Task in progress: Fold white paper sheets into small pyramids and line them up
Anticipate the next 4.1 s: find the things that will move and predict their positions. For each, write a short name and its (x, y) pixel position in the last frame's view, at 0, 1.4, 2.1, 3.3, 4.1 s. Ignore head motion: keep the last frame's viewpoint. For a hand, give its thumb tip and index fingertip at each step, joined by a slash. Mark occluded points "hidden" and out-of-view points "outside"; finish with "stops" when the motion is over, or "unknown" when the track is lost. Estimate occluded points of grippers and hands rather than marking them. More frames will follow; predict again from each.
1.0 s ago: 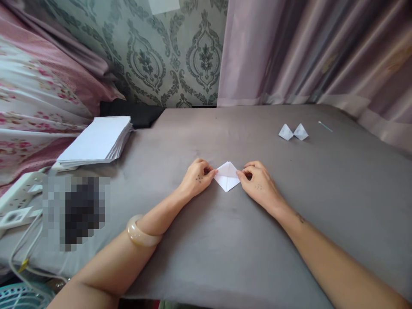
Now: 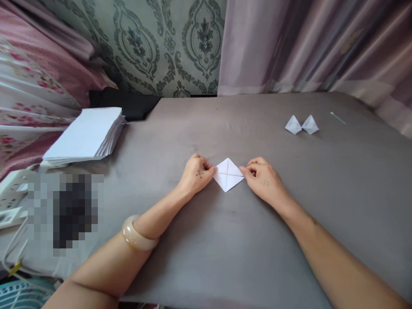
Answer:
folded white paper: (227, 174) (225, 174) (225, 174) (237, 180) (239, 190)
left hand: (213, 169)/(211, 173) (212, 169)/(208, 173) (210, 169)/(210, 173) (233, 173)/(236, 170) (240, 185)/(240, 177)
right hand: (243, 167)/(244, 178) (241, 176)/(226, 168) (235, 176)/(226, 166) (243, 173)/(249, 160) (246, 173)/(246, 173)

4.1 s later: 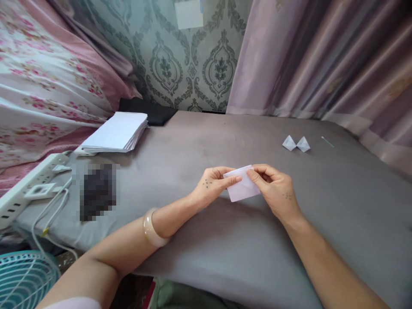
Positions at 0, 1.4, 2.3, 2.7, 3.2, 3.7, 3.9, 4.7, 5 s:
folded white paper: (242, 184) (238, 193) (237, 169) (235, 171) (232, 173) stops
left hand: (244, 178)/(243, 174) (242, 180)/(235, 173) (232, 171)/(231, 173) (226, 172)/(230, 172) (224, 177)/(223, 179) (222, 173)/(219, 176) (222, 173)/(218, 176) (221, 173)/(218, 174) (221, 174)/(234, 173)
right hand: (248, 170)/(248, 172) (242, 178)/(239, 176) (242, 174)/(248, 162) (248, 175)/(241, 174) (241, 181)/(238, 182) (241, 175)/(243, 182) (240, 175)/(244, 182) (239, 175)/(244, 182) (241, 176)/(246, 178)

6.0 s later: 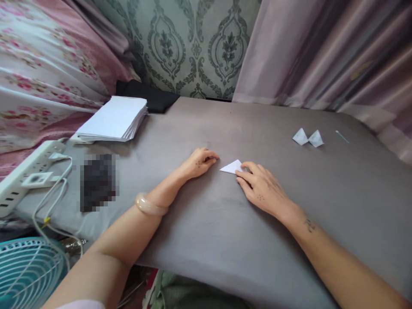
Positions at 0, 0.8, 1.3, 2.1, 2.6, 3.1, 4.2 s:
folded white paper: (233, 167) (235, 168) (242, 171) (245, 169) (240, 159) (239, 158) (245, 174)
left hand: (216, 161)/(220, 160) (230, 169)/(227, 169) (236, 175)/(230, 175) (243, 171)/(237, 168) (236, 162)/(235, 163) (236, 161)/(238, 162) (244, 175)/(234, 172)
right hand: (240, 180)/(235, 174) (238, 172)/(238, 174) (241, 175)/(243, 161) (247, 169)/(244, 167) (251, 167)/(246, 161) (249, 170)/(243, 164) (249, 170)/(249, 175)

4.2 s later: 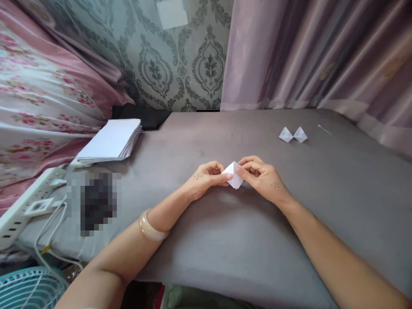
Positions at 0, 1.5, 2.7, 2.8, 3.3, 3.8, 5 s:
left hand: (232, 176)/(224, 175) (226, 164)/(225, 168) (231, 187)/(233, 177) (230, 187)/(232, 177) (231, 186)/(231, 183) (228, 181)/(231, 182) (228, 176)/(228, 179)
right hand: (236, 171)/(239, 175) (229, 170)/(224, 179) (240, 169)/(240, 177) (239, 169)/(237, 176) (244, 182)/(236, 183) (237, 185)/(236, 185) (246, 177)/(245, 181)

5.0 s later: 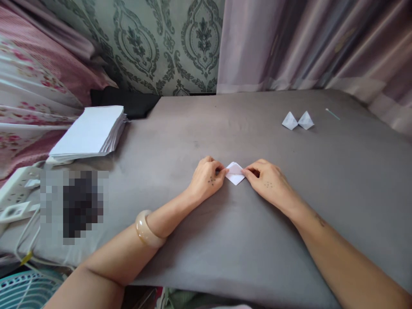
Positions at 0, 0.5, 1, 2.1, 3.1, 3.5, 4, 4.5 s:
left hand: (226, 170)/(225, 174) (226, 168)/(223, 173) (223, 163)/(221, 173) (228, 172)/(235, 175) (230, 173)/(239, 174) (228, 171)/(237, 174) (211, 163)/(217, 163) (226, 171)/(224, 172)
right hand: (245, 170)/(243, 175) (244, 169)/(244, 174) (242, 169)/(244, 175) (248, 164)/(249, 173) (245, 170)/(248, 173) (246, 172)/(238, 172) (247, 184)/(232, 172) (243, 174)/(233, 170)

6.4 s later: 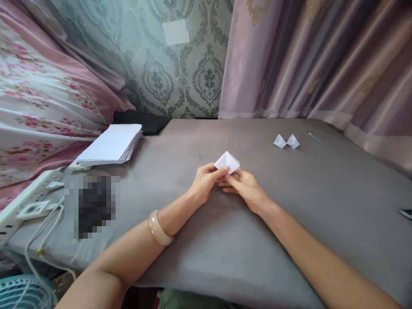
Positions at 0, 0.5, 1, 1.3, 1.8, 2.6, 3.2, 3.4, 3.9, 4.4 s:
folded white paper: (227, 162) (228, 168) (229, 177) (227, 177) (227, 177) (227, 177) (226, 177) (228, 179) (228, 178) (232, 175)
left hand: (230, 167)/(228, 169) (222, 173)/(226, 172) (224, 180)/(223, 184) (221, 179)/(221, 181) (220, 177)/(219, 179) (220, 176)/(217, 179) (221, 178)/(219, 179) (224, 180)/(220, 181) (229, 179)/(229, 173) (233, 175)/(229, 177)
right hand: (225, 173)/(226, 172) (238, 174)/(231, 170) (235, 182)/(232, 183) (235, 181)/(234, 185) (236, 178)/(236, 183) (235, 178)/(237, 183) (235, 179)/(235, 180) (236, 179)/(236, 181) (236, 178)/(236, 172) (243, 163)/(235, 171)

